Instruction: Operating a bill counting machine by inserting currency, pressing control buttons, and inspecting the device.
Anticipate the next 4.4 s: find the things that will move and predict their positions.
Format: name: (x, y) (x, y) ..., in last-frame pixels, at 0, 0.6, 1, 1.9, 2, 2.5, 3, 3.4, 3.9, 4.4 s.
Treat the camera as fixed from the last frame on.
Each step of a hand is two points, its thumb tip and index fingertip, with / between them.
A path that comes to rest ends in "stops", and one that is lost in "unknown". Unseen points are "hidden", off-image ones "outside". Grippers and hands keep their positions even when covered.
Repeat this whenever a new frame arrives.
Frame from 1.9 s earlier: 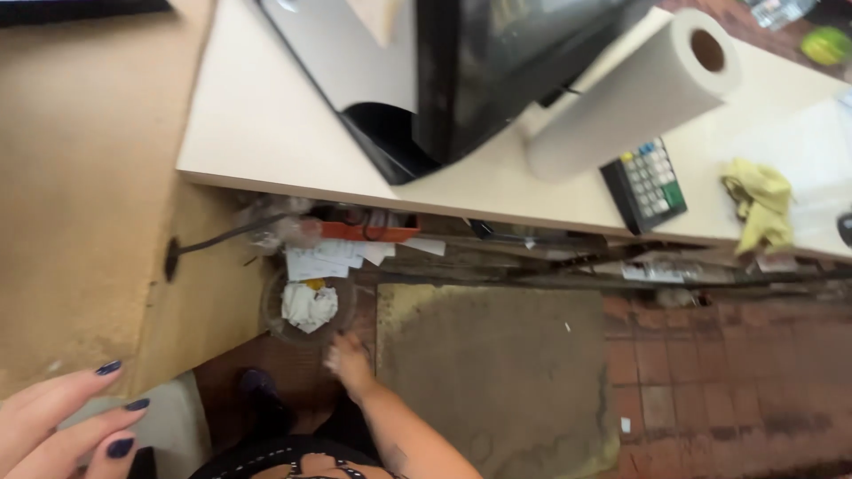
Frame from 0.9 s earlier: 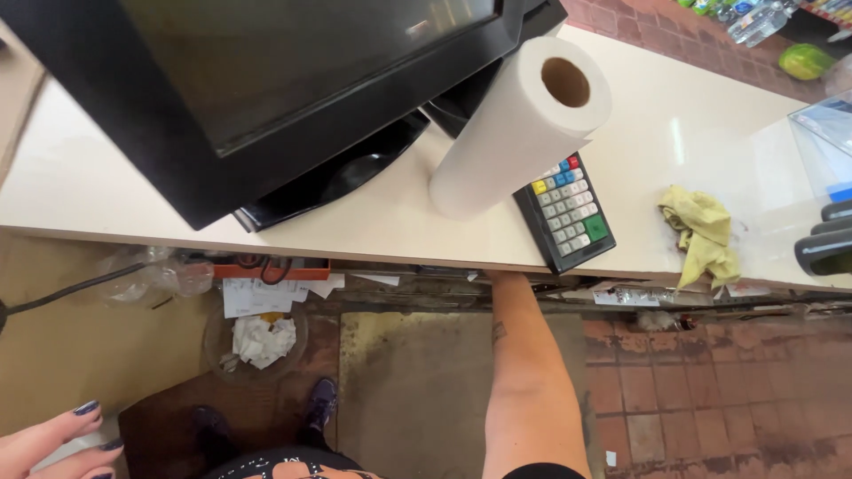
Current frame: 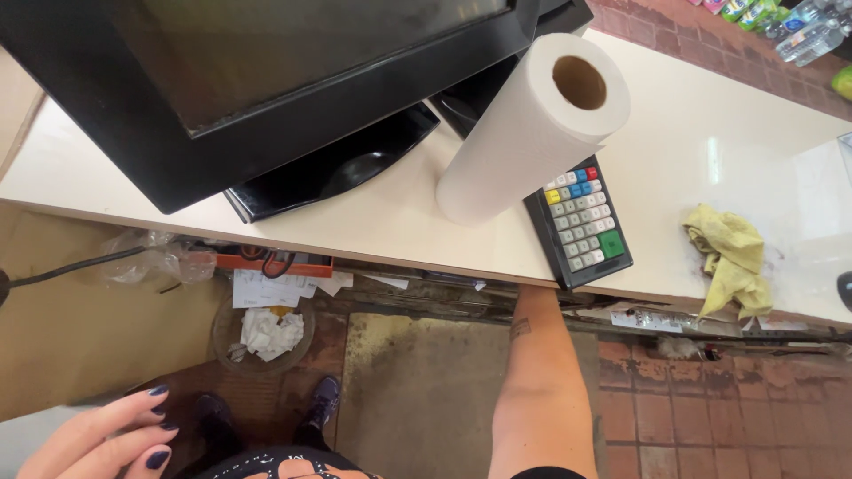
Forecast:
stack of 2000-peso banknotes: hidden hidden (178, 441) outside outside hidden hidden hidden hidden hidden
left hand: (157, 437)/(170, 432) (203, 454)/(208, 432) (89, 464)/(142, 410) outside outside unknown
right hand: (482, 264)/(482, 261) (473, 302)/(474, 295) (205, 427)/(219, 399) outside outside outside unknown

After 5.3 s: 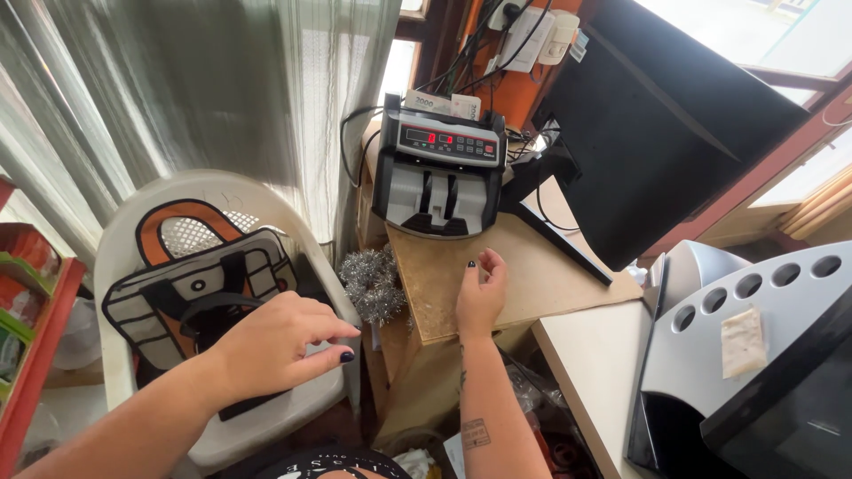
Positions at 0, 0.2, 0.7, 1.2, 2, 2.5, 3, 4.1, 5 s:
stack of 2000-peso banknotes: (434, 105) (434, 105) (434, 105) (434, 105) (434, 105) (434, 105) (434, 105) (456, 79) (489, 299)
left hand: (345, 353)/(355, 344) (347, 363)/(355, 354) (347, 376)/(354, 361) (348, 381)/(354, 365) (349, 383)/(354, 362) (347, 388)/(351, 369) (386, 247)/(386, 249) (428, 82)/(431, 86) (482, 184)/(480, 153)
right hand: (475, 268)/(485, 252) (474, 269)/(485, 253) (473, 268)/(483, 252) (471, 268)/(481, 252) (471, 268)/(482, 252) (470, 269)/(481, 254) (464, 271)/(481, 256) (481, 282)/(498, 271) (493, 291)/(515, 285)

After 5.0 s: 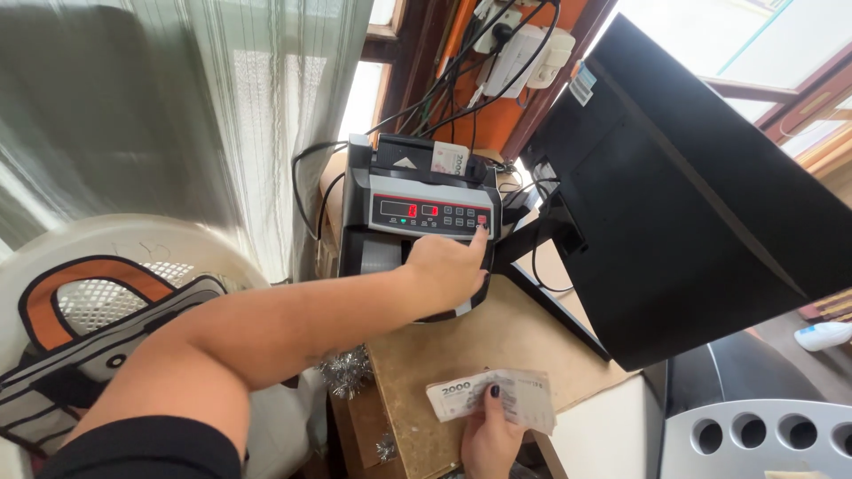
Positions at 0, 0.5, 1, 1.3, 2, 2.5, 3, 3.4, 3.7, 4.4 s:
single 2000-peso banknote: (450, 160) (450, 160) (450, 160) (450, 160) (450, 160) (450, 160) (450, 160) (452, 163) (452, 162) (499, 138)
left hand: (485, 272)/(481, 230) (486, 275)/(483, 220) (493, 290)/(479, 230) (475, 291)/(461, 234) (462, 294)/(447, 237) (459, 288)/(443, 234) (461, 183)/(452, 185) (456, 146)/(463, 151) (450, 141)/(458, 146) (455, 131)/(461, 128)
right hand: (496, 392)/(518, 376) (494, 389)/(515, 374) (493, 388)/(515, 370) (493, 387)/(512, 369) (493, 387)/(513, 368) (493, 387)/(513, 369) (492, 387)/(510, 371) (494, 396)/(520, 381) (496, 395)/(511, 386) (496, 388)/(502, 365)

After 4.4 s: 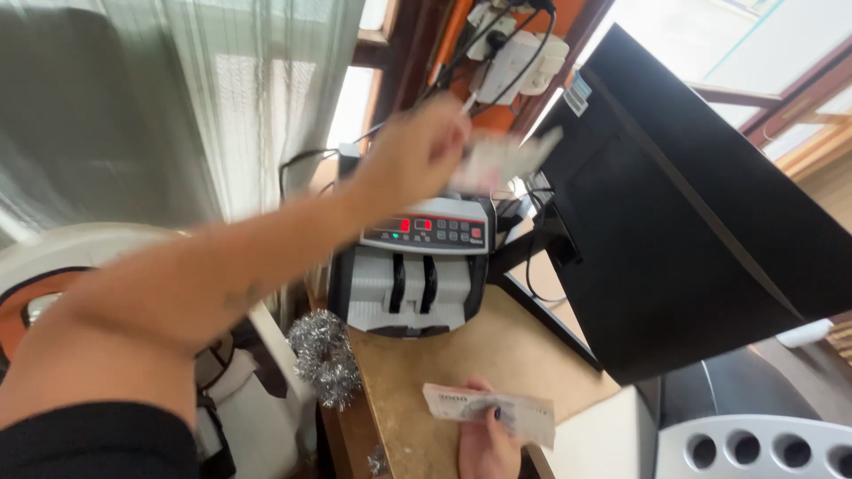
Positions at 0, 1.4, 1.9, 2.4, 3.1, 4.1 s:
single 2000-peso banknote: hidden (375, 158) (389, 173) (390, 168) (388, 169) (398, 164)
right hand: (493, 409)/(498, 383) (391, 156)/(394, 156) (398, 170)/(402, 167) (404, 160)/(403, 164) (406, 160)/(403, 161) (415, 154)/(414, 157)

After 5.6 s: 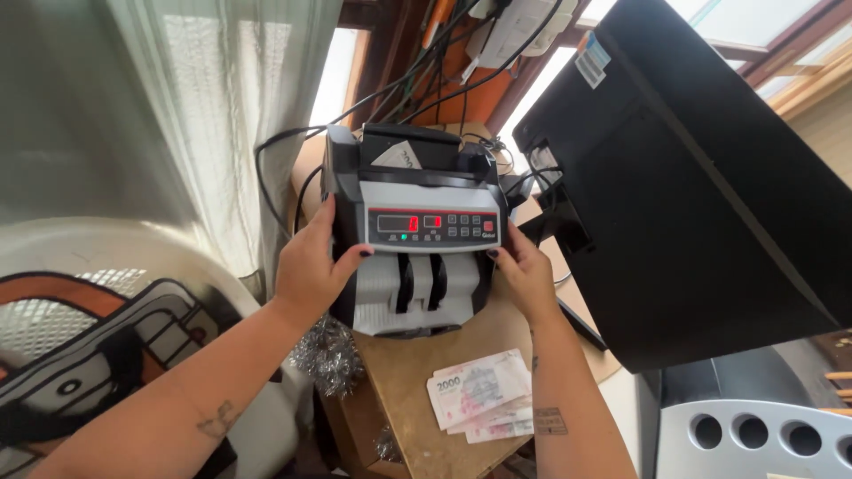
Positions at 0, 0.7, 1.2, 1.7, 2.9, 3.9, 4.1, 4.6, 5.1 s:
black and silver bill counter: (415, 236) (420, 242) (423, 238) (424, 221) (426, 232) (426, 222) (429, 215) (426, 218) (420, 251)
left hand: (371, 248)/(331, 195) (358, 250)/(330, 202) (370, 272)/(325, 233) (380, 217)/(335, 189) (369, 238)/(321, 208) (364, 224)/(321, 192) (371, 215)/(327, 183) (375, 220)/(331, 187) (361, 278)/(325, 239)
right hand: (490, 248)/(504, 216) (501, 252)/(507, 223) (472, 272)/(497, 239) (498, 249)/(506, 219) (500, 271)/(512, 232) (502, 258)/(508, 222) (505, 251)/(509, 218) (503, 255)/(505, 223) (495, 291)/(501, 257)

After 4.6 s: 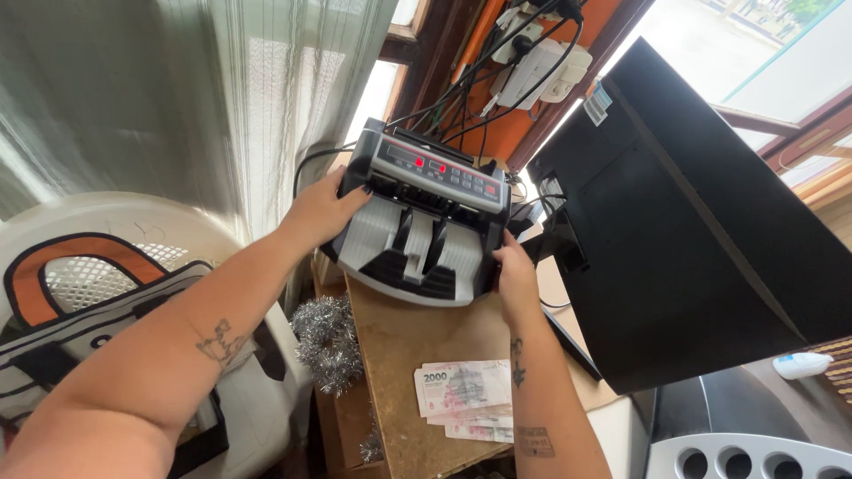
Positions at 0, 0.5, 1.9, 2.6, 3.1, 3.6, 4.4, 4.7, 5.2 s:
black and silver bill counter: (426, 206) (420, 239) stops
left hand: (378, 189)/(349, 167) (361, 244)/(338, 212) (356, 255)/(334, 217) stops
right hand: (493, 251)/(501, 228) (486, 290)/(497, 263) (488, 242)/(503, 232) (466, 235)/(503, 232) (487, 231)/(490, 224) (475, 244)/(502, 232) (467, 249)/(502, 238) (471, 244)/(500, 234) (481, 243)/(499, 237)

